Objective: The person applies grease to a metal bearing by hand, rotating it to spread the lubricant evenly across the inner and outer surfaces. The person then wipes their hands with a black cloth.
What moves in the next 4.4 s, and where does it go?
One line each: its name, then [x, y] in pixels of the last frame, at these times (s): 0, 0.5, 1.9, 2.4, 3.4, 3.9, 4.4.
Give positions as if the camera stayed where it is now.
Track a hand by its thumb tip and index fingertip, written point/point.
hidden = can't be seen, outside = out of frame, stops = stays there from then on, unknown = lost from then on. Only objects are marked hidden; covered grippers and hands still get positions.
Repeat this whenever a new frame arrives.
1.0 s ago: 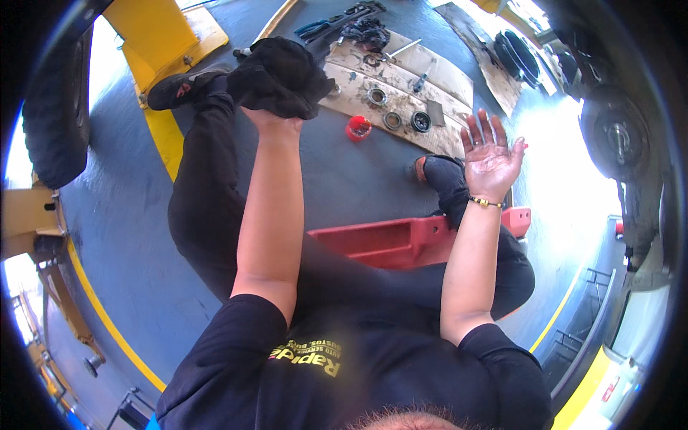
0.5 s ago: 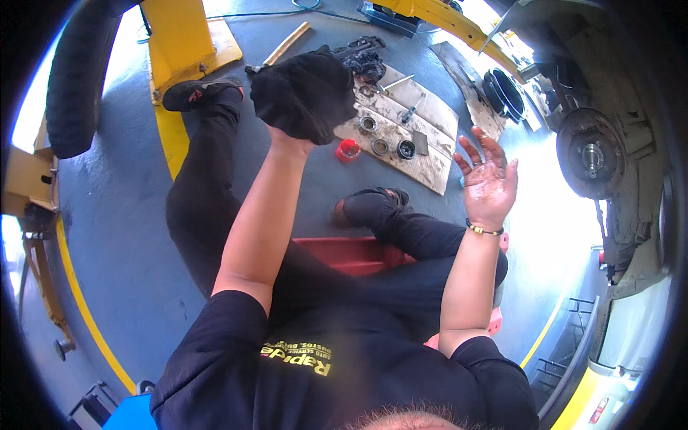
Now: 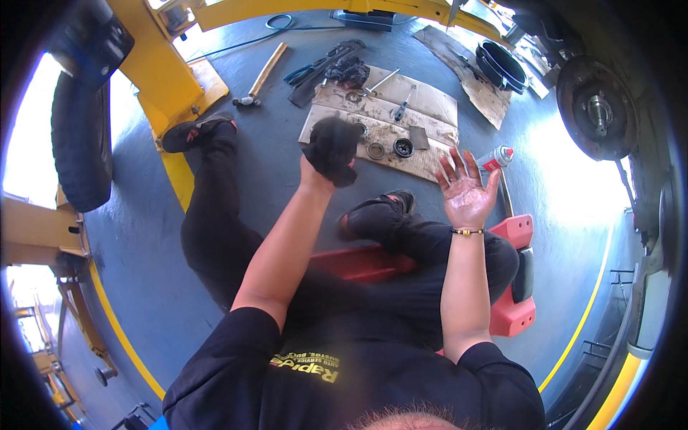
black cloth: [334, 148] [340, 150] [382, 107] [330, 129] [400, 108] [388, 132] [398, 115]
left hand: [312, 121]/[340, 116] [304, 121]/[349, 110] [279, 117]/[347, 92] [253, 127]/[296, 90] [311, 100]/[323, 86] [379, 160]/[364, 102] [320, 130]/[382, 117]
right hand: [501, 173]/[467, 152] [485, 172]/[448, 146] [385, 93]/[387, 87] [334, 123]/[340, 108] [407, 92]/[395, 82] [410, 103]/[397, 105] [398, 92]/[414, 87]

